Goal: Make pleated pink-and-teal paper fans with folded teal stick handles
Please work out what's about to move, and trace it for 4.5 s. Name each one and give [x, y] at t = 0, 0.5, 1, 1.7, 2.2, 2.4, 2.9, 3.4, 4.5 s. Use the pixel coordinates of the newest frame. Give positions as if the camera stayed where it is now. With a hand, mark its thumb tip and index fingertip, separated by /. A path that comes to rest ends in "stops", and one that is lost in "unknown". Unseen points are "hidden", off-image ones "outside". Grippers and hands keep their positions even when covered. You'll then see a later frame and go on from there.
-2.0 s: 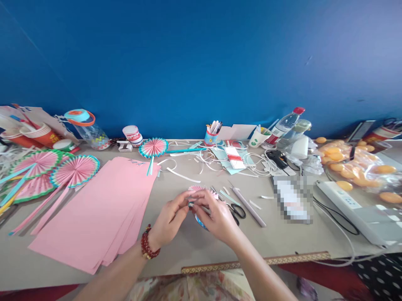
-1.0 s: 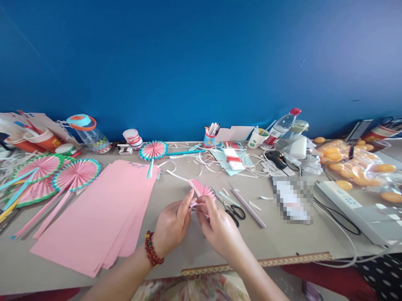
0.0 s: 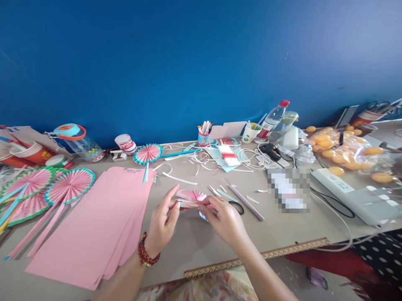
pleated pink paper fan with teal edge: [191, 200] [190, 199] [192, 200] [190, 201] [190, 201] [190, 208] [187, 204] [186, 203] [189, 200]
thin roll of double-sided tape: [206, 213] [207, 217] [212, 225] [211, 224] [206, 223] [204, 228] [198, 229] [195, 230] [213, 208]
left hand: [178, 204]/[177, 186] [178, 198]/[178, 185] [180, 199]/[180, 186] [180, 199]/[182, 187] [179, 202]/[185, 194] [180, 201]/[186, 207] [179, 212]/[186, 212] [182, 208]/[182, 215] [178, 203]/[181, 204]
right hand: [203, 205]/[201, 208] [204, 206]/[203, 210] [205, 210]/[206, 216] [204, 208]/[205, 214] [200, 208]/[200, 211] [196, 208]/[197, 210] [192, 209]/[192, 211] [191, 210]/[192, 213] [218, 198]/[211, 190]

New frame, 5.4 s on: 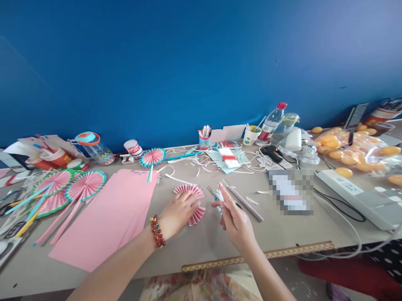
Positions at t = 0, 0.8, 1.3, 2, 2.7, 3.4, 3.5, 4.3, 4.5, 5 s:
pleated pink paper fan with teal edge: [192, 204] [192, 198] [193, 212] [192, 205] [189, 196] [189, 201] stops
thin roll of double-sided tape: [219, 202] [230, 190] [205, 194] [209, 200] [202, 202] [204, 206] [204, 208] hidden hidden hidden
left hand: [189, 211]/[200, 206] [195, 193]/[192, 193] [197, 199]/[196, 200] [185, 195]/[188, 197] [189, 203]/[194, 204] [186, 199]/[188, 203] [185, 196]/[185, 201] [181, 197]/[183, 196] [181, 198]/[186, 199] [183, 198]/[185, 193]
right hand: [224, 206]/[220, 186] [230, 198]/[226, 177] [198, 196]/[209, 168] [210, 206]/[199, 192] [211, 202]/[212, 180] [216, 198]/[217, 181] [215, 199]/[214, 182] [198, 210]/[189, 197] stops

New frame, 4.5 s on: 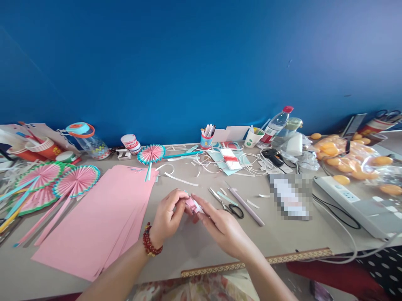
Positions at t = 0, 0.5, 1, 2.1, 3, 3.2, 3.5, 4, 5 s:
pleated pink paper fan with teal edge: [193, 205] [193, 207] [192, 207] [189, 203] [189, 203] [189, 203] [189, 201] [186, 200] [189, 198]
left hand: [184, 200]/[189, 201] [186, 200]/[189, 195] [186, 200]/[187, 191] [184, 198]/[185, 187] [183, 196]/[183, 186] [183, 196]/[183, 187] [181, 194]/[181, 186] [178, 195]/[178, 186] [181, 195]/[185, 187]
right hand: [202, 214]/[192, 197] [202, 214]/[191, 198] [199, 214]/[189, 196] [198, 213]/[186, 195] [197, 213]/[186, 194] [196, 214]/[186, 194] [199, 210]/[199, 185] [197, 207]/[188, 196] [196, 207]/[194, 207]

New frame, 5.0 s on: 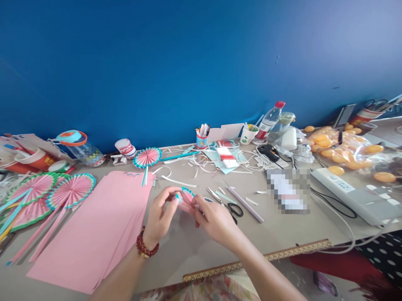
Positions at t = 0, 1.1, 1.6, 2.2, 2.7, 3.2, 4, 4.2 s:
pleated pink paper fan with teal edge: [187, 201] [192, 204] [190, 201] [187, 188] [194, 201] [190, 193] stops
thin roll of double-sided tape: hidden [212, 206] [212, 203] [234, 200] [248, 183] stops
left hand: [178, 198]/[182, 190] [190, 210]/[193, 214] [185, 201]/[185, 210] [180, 194]/[182, 199] [187, 202]/[190, 205] [187, 202]/[191, 198] [178, 198]/[178, 198] [176, 195]/[177, 199]
right hand: [194, 209]/[193, 209] [198, 213]/[194, 202] [200, 210]/[195, 193] [230, 198]/[226, 186] [229, 185]/[228, 179] [201, 197]/[198, 199] [201, 203]/[198, 196] [213, 193]/[206, 193]

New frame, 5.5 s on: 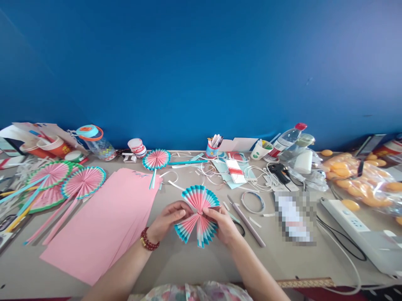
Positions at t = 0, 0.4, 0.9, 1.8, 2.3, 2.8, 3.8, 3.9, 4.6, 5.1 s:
pleated pink paper fan with teal edge: [200, 214] [195, 216] [191, 210] [191, 213] [192, 213] [193, 216] [193, 210] [192, 210] [190, 208] [190, 207]
left hand: [185, 211]/[189, 212] [192, 217]/[197, 212] [190, 210]/[193, 212] [193, 215]/[195, 209] [192, 215]/[194, 211] [192, 221]/[198, 212] [185, 210]/[189, 212] [185, 211]/[189, 213] [184, 208]/[186, 209] [182, 209]/[191, 201]
right hand: [203, 208]/[202, 209] [201, 206]/[197, 204] [203, 214]/[201, 211] [200, 214]/[194, 202] [199, 213]/[198, 212] [198, 216]/[196, 217] [203, 219]/[204, 199] [205, 216]/[207, 196] [202, 215]/[199, 207] [204, 211]/[203, 198]

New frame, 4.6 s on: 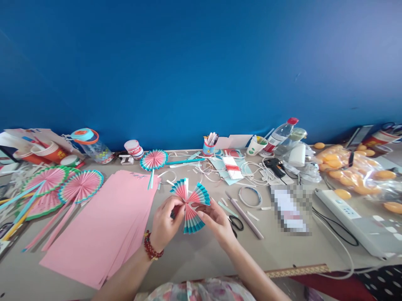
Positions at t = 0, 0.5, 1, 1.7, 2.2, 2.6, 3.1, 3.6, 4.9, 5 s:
pleated pink paper fan with teal edge: [189, 205] [189, 204] [188, 206] [187, 215] [188, 212] [188, 212] [188, 213] stops
left hand: [182, 206]/[184, 207] [180, 207]/[189, 198] [180, 206]/[188, 202] [184, 210]/[185, 212] [187, 208]/[188, 208] [187, 209]/[189, 211] [186, 211]/[189, 214] stops
right hand: [200, 211]/[198, 204] [202, 207]/[201, 195] [198, 214]/[195, 206] [190, 220]/[190, 213] [191, 217]/[189, 207] [194, 210]/[189, 209] [195, 211]/[190, 210] [194, 212]/[189, 212] stops

